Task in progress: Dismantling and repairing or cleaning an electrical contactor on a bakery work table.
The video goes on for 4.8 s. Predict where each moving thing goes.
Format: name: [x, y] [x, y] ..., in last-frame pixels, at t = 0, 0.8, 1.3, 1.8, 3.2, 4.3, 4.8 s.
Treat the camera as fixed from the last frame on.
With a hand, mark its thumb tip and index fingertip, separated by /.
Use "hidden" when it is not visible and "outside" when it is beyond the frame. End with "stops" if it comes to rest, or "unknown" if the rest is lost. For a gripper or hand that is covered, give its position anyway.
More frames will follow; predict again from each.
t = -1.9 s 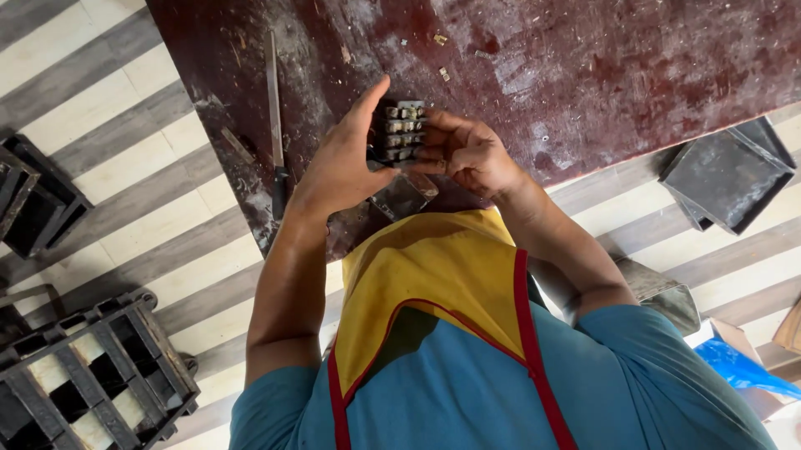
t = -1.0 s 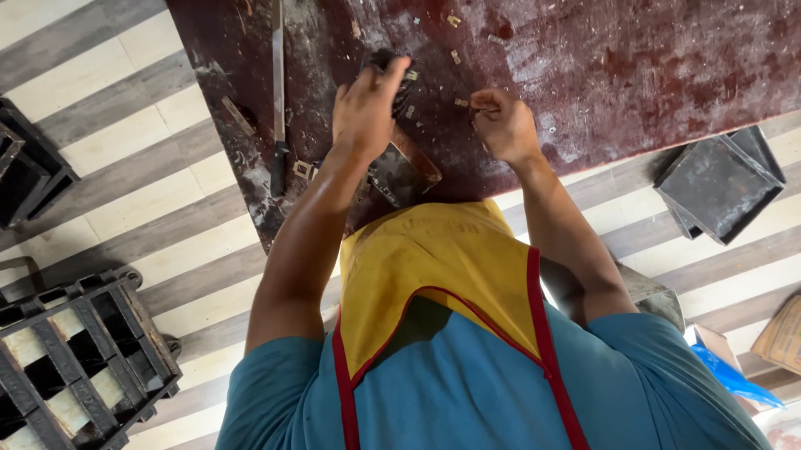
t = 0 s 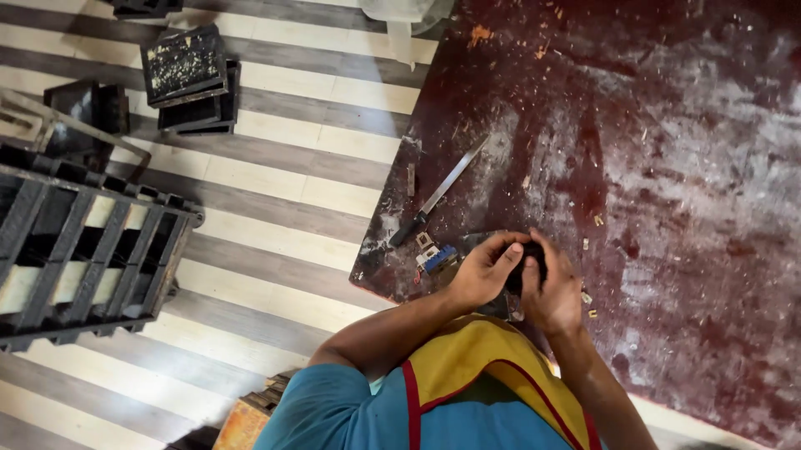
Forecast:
black contactor housing with blue wire: [528, 266] [560, 283] [579, 292] [561, 301] [576, 278] [584, 285] [582, 287]
metal dough scraper with wooden handle: [545, 267] [545, 267] [545, 267] [487, 277] [558, 252] [575, 268] [542, 257]
left hand: [517, 248]/[525, 240] [515, 249]/[513, 244] [486, 244]/[488, 228] [489, 268]/[506, 269] [540, 264]/[541, 258] [533, 273]/[541, 264] [538, 271]/[539, 261]
right hand: [532, 253]/[538, 231] [522, 250]/[516, 240] [600, 281]/[583, 274] [557, 312]/[559, 285] [562, 307]/[588, 252] [574, 311]/[594, 262] [568, 307]/[597, 265]

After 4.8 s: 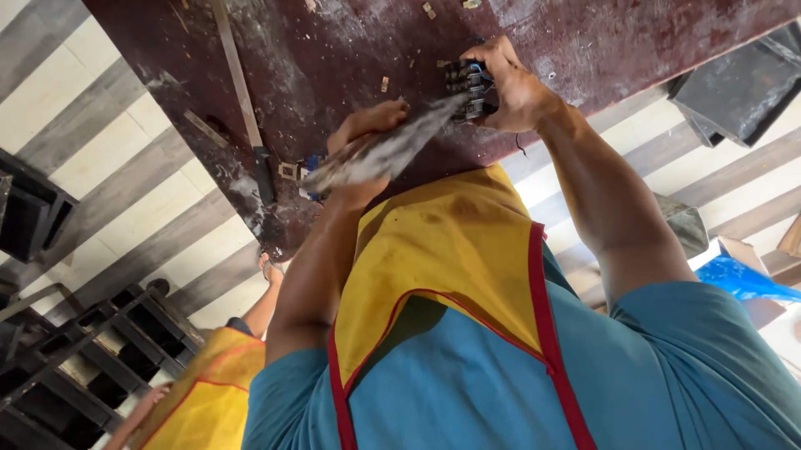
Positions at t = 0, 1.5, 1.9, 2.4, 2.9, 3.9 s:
black contactor housing with blue wire: [471, 90] [463, 113] [448, 109] [431, 132] [422, 111] [435, 106]
metal dough scraper with wooden handle: [382, 150] [279, 164] [292, 183] [285, 190] [348, 134] [386, 48]
left hand: [410, 127]/[402, 117] [326, 183]/[318, 181] [330, 157]/[306, 150] [320, 188]/[282, 160] [367, 161]/[343, 130] [410, 113]/[387, 64]
right hand: [471, 122]/[468, 55] [511, 130]/[433, 70] [474, 56]/[417, 91] [421, 108]/[413, 112] [461, 84]/[459, 55] [419, 140]/[444, 76]

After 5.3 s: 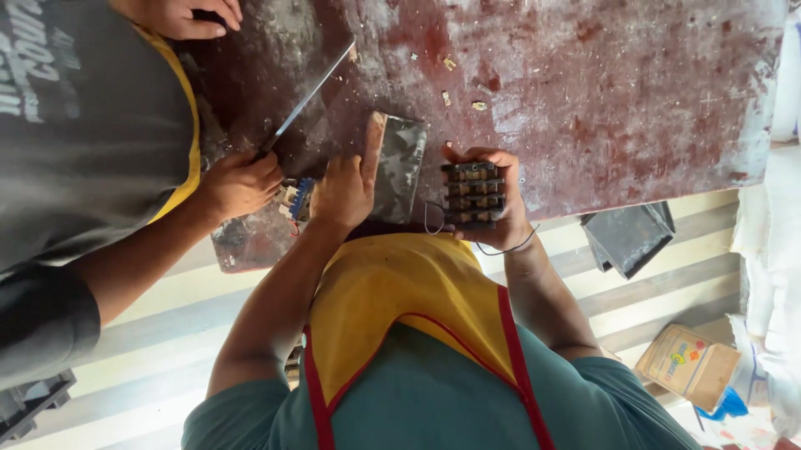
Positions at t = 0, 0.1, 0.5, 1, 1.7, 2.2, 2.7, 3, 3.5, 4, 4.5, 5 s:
black contactor housing with blue wire: [474, 193] [461, 198] [447, 166] [472, 209] [500, 220] [501, 232] [501, 241] [503, 239] [497, 221] [514, 163] [503, 181] [522, 204]
left hand: [370, 179]/[357, 160] [367, 172]/[358, 154] [370, 176]/[367, 159] [441, 217]/[444, 193] [464, 238]/[483, 204] [462, 238]/[493, 203] [464, 240]/[487, 215] [468, 238]/[484, 207] [469, 260]/[476, 196] [287, 146]/[288, 132] [316, 92]/[313, 76] [327, 50]/[311, 6]
right hand: [456, 241]/[484, 159] [445, 240]/[473, 163] [442, 176]/[432, 136] [492, 235]/[470, 173] [542, 237]/[482, 175] [541, 255]/[493, 191] [549, 262]/[487, 200] [546, 264]/[480, 192] [543, 243]/[476, 174] [501, 179]/[507, 138] [492, 197]/[494, 152] [556, 232]/[529, 167]

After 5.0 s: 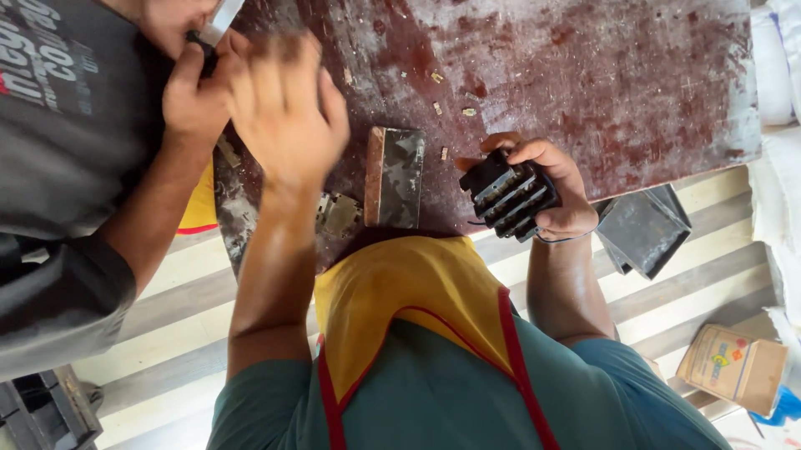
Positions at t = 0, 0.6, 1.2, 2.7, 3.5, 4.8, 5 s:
black contactor housing with blue wire: [509, 194] [528, 187] [539, 177] [483, 210] [480, 201] [511, 187] [510, 188]
long knife with black handle: [223, 18] [337, 95] [446, 193] [415, 231] [420, 233] [419, 253] [426, 248]
left hand: [321, 70]/[303, 33] [344, 127]/[320, 79] [406, 228]/[404, 187] [426, 220]/[418, 225] [429, 216]/[421, 208] [427, 224]/[417, 223] [435, 223]/[420, 229]
right hand: [545, 218]/[513, 159] [571, 207]/[532, 144] [568, 207]/[555, 136] [482, 235]/[475, 190] [495, 234]/[485, 158] [532, 206]/[520, 140] [535, 209]/[520, 142]

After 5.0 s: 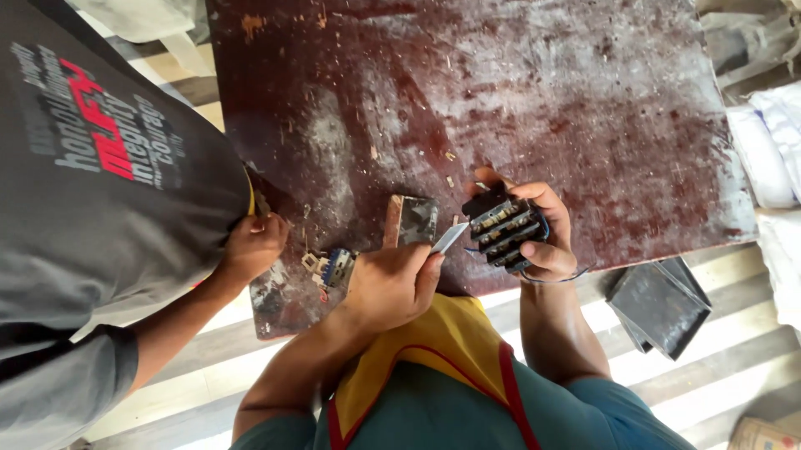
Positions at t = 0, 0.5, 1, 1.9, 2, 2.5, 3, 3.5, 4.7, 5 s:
black contactor housing with blue wire: [504, 228] [501, 226] [490, 224] [483, 219] [484, 219] [485, 217] [504, 205] [492, 188] [437, 201] [372, 163]
long knife with black handle: [425, 257] [433, 257] [423, 258] [416, 268] [416, 268] [408, 277] [381, 268] [315, 194] [348, 201] [348, 201]
left hand: [441, 258]/[428, 263] [456, 259]/[445, 258] [446, 258]/[431, 263] [442, 242]/[434, 273] [443, 240]/[433, 274] [436, 244]/[426, 280] [405, 211]/[408, 242] [279, 142]/[289, 146] [433, 233]/[425, 189] [378, 168]/[356, 165]
right hand: [527, 246]/[511, 190] [515, 255]/[513, 197] [493, 255]/[496, 206] [485, 249]/[496, 202] [489, 250]/[499, 202] [498, 240]/[493, 189] [523, 233]/[515, 182] [481, 201]/[490, 174] [496, 191]/[458, 195] [498, 216]/[464, 188]

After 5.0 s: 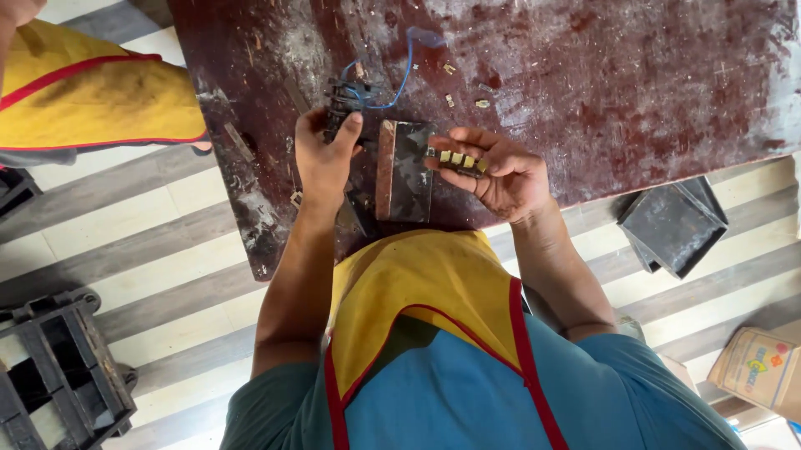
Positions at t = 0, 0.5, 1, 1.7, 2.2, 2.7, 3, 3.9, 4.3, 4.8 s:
black contactor housing with blue wire: [347, 110] [383, 140] [357, 157] stops
narrow contact carrier with brass tabs: [458, 160] [470, 164] [445, 178] [467, 192] [462, 197] [448, 193] [440, 195] [445, 190] [443, 196] [455, 183]
left hand: [355, 114]/[331, 110] [394, 147]/[367, 121] [434, 173]/[434, 168] [464, 224]/[465, 214] [458, 212]/[460, 205] [449, 202]/[442, 190] [438, 195]/[428, 193] [406, 196]/[406, 201] [417, 194]/[404, 196] [431, 204]/[422, 201]
right hand: [493, 164]/[454, 133] [481, 193]/[474, 138] [455, 210]/[454, 148] [466, 207]/[475, 178] [462, 210]/[474, 190] [457, 207]/[462, 176] [457, 209]/[452, 179] [461, 178]/[453, 159] [454, 197]/[448, 178] [471, 179]/[465, 158]

